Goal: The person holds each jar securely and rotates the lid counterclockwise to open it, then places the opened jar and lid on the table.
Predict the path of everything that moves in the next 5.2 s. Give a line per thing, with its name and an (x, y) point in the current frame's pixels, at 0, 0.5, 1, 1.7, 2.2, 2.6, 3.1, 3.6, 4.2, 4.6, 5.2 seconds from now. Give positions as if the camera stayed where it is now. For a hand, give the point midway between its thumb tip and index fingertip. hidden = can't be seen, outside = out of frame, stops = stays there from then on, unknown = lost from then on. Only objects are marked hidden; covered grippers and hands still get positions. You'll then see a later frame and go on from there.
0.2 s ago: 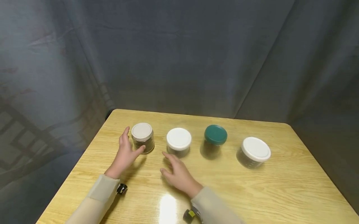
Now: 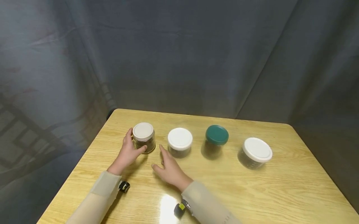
clear glass jar with dark beans: (145, 143) (145, 143) (145, 144) (149, 154) (152, 165) (155, 170) stops
beige screw lid: (143, 131) (143, 131) (143, 133) (147, 141) (151, 152) (155, 156) stops
left hand: (138, 138) (141, 138) (141, 140) (142, 149) (143, 158) (146, 160) (153, 153) stops
right hand: (158, 155) (155, 141) (153, 141) (155, 151) (158, 161) (161, 164) (164, 165) stops

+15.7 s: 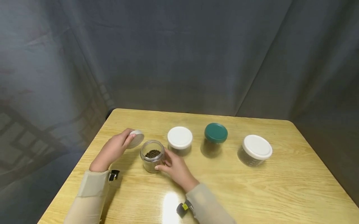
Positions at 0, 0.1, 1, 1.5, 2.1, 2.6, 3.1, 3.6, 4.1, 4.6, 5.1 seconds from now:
clear glass jar with dark beans: (153, 156) (152, 154) (149, 143) (149, 140) (149, 138) stops
beige screw lid: (135, 139) (133, 140) (133, 162) (142, 167) (144, 163) stops
left hand: (136, 136) (134, 137) (137, 152) (144, 158) (140, 160) (139, 160) (139, 159) (138, 159) (140, 156) (151, 155) (168, 149)
right hand: (158, 158) (158, 156) (155, 144) (154, 142) (156, 141) (156, 141) (157, 141) (157, 143) (160, 153) (177, 164) (192, 154)

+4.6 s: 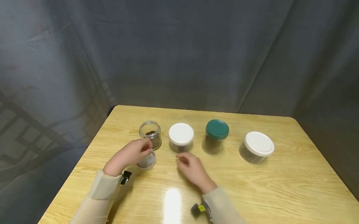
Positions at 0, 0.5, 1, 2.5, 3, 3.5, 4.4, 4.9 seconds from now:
wide clear jar: (181, 146) (181, 146) (180, 147) (183, 156) (184, 159) stops
white screw lid: (181, 134) (181, 134) (181, 134) (183, 143) stops
left hand: (153, 152) (169, 145) (171, 139) (176, 150) (178, 152) (180, 145) stops
right hand: (178, 160) (193, 150) (190, 141) (190, 151) (192, 153) stops

